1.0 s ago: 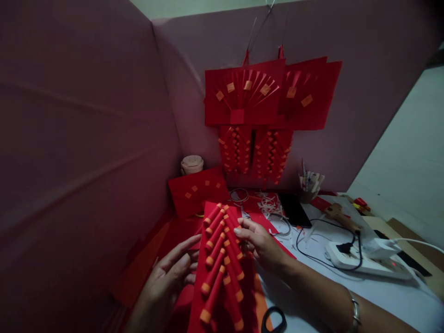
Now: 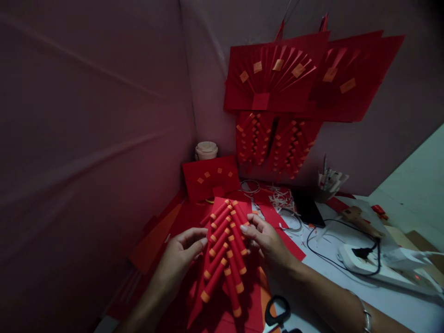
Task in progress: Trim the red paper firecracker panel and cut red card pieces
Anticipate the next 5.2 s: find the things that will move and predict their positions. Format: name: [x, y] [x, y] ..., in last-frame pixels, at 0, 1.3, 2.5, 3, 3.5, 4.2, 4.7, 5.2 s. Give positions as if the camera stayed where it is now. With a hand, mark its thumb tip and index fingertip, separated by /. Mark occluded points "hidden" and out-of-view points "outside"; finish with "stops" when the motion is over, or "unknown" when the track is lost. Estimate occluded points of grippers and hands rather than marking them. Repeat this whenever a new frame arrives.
right hand: [241, 227]/[244, 225] [239, 230]/[241, 229] [229, 244]/[232, 242] stops

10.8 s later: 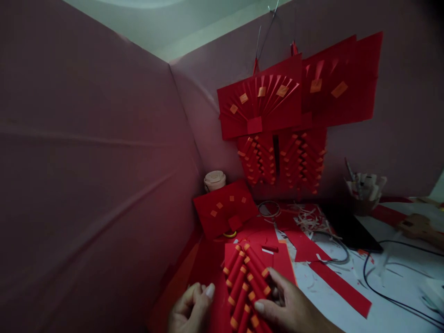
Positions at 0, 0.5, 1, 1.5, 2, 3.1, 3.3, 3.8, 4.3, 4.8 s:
red paper firecracker panel: [246, 296] [248, 296] [249, 303] [252, 321] [253, 322] [254, 309] [254, 310] [253, 309] [252, 308] [252, 312]
right hand: [255, 303]/[250, 284] [256, 305]/[251, 286] [258, 307]/[253, 288] [257, 310]/[255, 288] [257, 310]/[255, 287] [256, 306]/[254, 283] [256, 306]/[255, 283] [253, 318]/[254, 287] [254, 315]/[253, 287] [253, 314]/[254, 292]

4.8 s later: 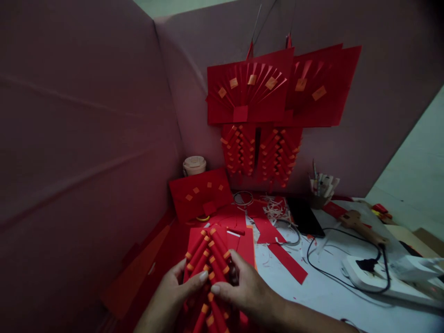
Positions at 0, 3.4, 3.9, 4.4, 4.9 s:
red paper firecracker panel: [210, 287] [210, 271] [216, 271] [221, 279] [211, 271]
left hand: [211, 271]/[211, 256] [207, 264]/[195, 239] [196, 239]/[190, 233] unknown
right hand: [210, 288]/[214, 270] [223, 266]/[219, 265] [224, 264]/[221, 256] [229, 262]/[222, 255] [235, 248]/[228, 247]

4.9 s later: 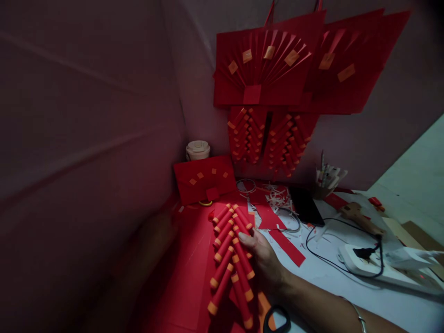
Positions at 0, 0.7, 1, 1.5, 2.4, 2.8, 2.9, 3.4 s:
red paper firecracker panel: [232, 261] [247, 254] [263, 245] [265, 268] [226, 263] stops
red string with tassel: [210, 216] [214, 210] [209, 215] [208, 214] [174, 244] [164, 239] [150, 236] [126, 254]
left hand: [182, 216]/[182, 217] [215, 214]/[209, 215] [202, 197]/[199, 199] [197, 189]/[195, 187] [173, 177]/[172, 176] [151, 175]/[148, 169] [145, 175]/[141, 167] [135, 175]/[127, 167]
right hand: [240, 233]/[232, 232] [247, 213]/[239, 213] [261, 211]/[259, 210] [243, 221]/[242, 200] [222, 189]/[223, 186] [223, 171]/[224, 169] unknown

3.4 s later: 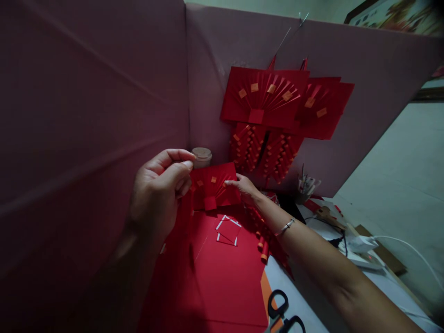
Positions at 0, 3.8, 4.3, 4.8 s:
red paper firecracker panel: [264, 236] [264, 236] [278, 272] [278, 266]
right hand: [226, 176]/[223, 175] outside [299, 271]/[296, 271] [289, 262]/[293, 259]

